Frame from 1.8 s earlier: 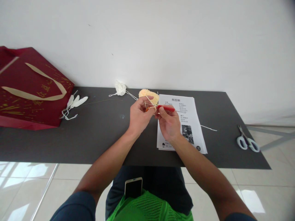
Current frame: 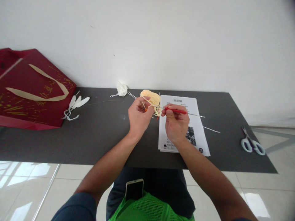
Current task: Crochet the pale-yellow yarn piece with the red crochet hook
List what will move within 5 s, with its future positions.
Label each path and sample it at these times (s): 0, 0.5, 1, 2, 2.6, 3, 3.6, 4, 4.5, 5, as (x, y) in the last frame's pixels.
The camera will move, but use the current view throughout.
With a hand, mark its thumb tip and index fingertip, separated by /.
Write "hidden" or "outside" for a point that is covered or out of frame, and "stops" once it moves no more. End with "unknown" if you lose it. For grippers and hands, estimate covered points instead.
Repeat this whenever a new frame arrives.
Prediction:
red crochet hook: (176, 111) (169, 122) (169, 119) (181, 106) (173, 105) (173, 107) (172, 108) (170, 119) (171, 107) (177, 107)
left hand: (153, 107)/(150, 99) (153, 106)/(149, 98) (154, 105)/(151, 96) (156, 109)/(156, 97) (156, 107)/(154, 95) (156, 106)/(150, 91) (159, 107)/(154, 94) (157, 104)/(150, 92) (157, 106)/(153, 95) (158, 106)/(153, 95)
right hand: (168, 109)/(170, 108) (159, 117)/(158, 113) (159, 115)/(158, 111) (173, 106)/(176, 106) (169, 104)/(168, 104) (167, 107)/(168, 105) (167, 106)/(166, 105) (160, 114)/(160, 109) (165, 107)/(167, 105) (170, 106)/(174, 106)

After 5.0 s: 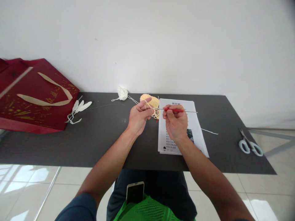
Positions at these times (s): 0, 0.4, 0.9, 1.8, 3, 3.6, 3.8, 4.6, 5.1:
red crochet hook: (174, 110) (176, 111) (175, 111) (169, 109) (165, 111) (167, 111) (169, 110) (172, 111) (175, 112)
left hand: (156, 110)/(152, 99) (154, 112)/(152, 101) (152, 119)/(156, 109) (155, 113)/(154, 110) (156, 112)/(152, 98) (157, 111)/(152, 100) (159, 111)/(153, 100) (155, 110)/(149, 100) (153, 109)/(148, 99)
right hand: (168, 109)/(171, 109) (167, 110)/(172, 110) (165, 113)/(171, 111) (166, 109)/(167, 109) (162, 110)/(162, 109) (163, 110)/(163, 109) (164, 109)/(165, 108) (167, 110)/(170, 110) (167, 111)/(172, 110)

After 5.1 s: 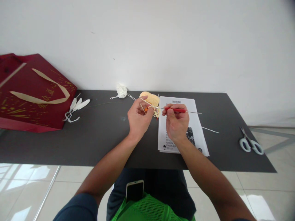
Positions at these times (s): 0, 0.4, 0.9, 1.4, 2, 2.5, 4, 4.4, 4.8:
red crochet hook: (176, 110) (176, 111) (169, 121) (168, 121) (175, 114) (177, 107) (168, 117) (167, 120) (171, 108)
left hand: (153, 107)/(148, 97) (152, 107)/(148, 98) (152, 106)/(145, 99) (153, 107)/(149, 97) (155, 109)/(148, 96) (153, 111)/(152, 98) (157, 107)/(148, 91) (154, 105)/(149, 94) (156, 108)/(150, 95)
right hand: (168, 109)/(173, 108) (167, 110)/(172, 108) (160, 117)/(159, 115) (158, 116)/(156, 113) (165, 113)/(169, 111) (168, 108)/(174, 107) (161, 115)/(160, 111) (158, 116)/(158, 112) (165, 109)/(167, 106)

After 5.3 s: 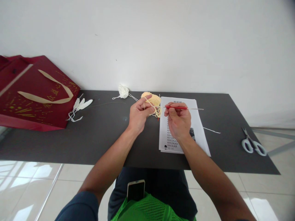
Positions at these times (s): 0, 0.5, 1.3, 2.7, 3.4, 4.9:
red crochet hook: (177, 107) (177, 108) (176, 108) (167, 109) (169, 110) (178, 112)
left hand: (156, 108)/(152, 96) (154, 111)/(154, 101) (152, 116)/(154, 109) (157, 111)/(156, 97) (159, 112)/(156, 98) (154, 111)/(151, 98)
right hand: (169, 108)/(173, 107) (170, 108)/(173, 109) (171, 110)/(173, 109) (165, 107)/(165, 107) (164, 109)/(166, 108) (169, 111)/(174, 110)

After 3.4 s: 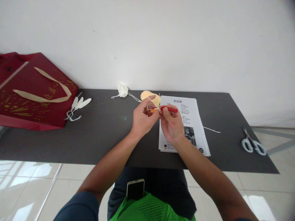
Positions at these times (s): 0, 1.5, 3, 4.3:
red crochet hook: (169, 109) (178, 112) (176, 109) (170, 124)
left hand: (159, 111)/(156, 96) (153, 110)/(151, 97) (155, 108)/(150, 98) (155, 105)/(150, 97)
right hand: (164, 108)/(166, 107) (169, 110)/(174, 109) (171, 109)/(175, 108) (159, 118)/(159, 115)

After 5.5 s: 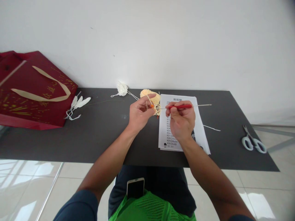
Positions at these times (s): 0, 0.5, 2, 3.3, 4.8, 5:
red crochet hook: (181, 106) (175, 104) (167, 121) (179, 108) (171, 105) (168, 107)
left hand: (155, 110)/(155, 95) (156, 108)/(156, 104) (156, 103)/(151, 92) (154, 108)/(152, 94) (157, 107)/(157, 97) (158, 106)/(153, 91)
right hand: (172, 107)/(177, 106) (170, 104)/(173, 103) (158, 116)/(157, 110) (169, 108)/(173, 107) (166, 104)/(167, 103) (163, 106)/(164, 105)

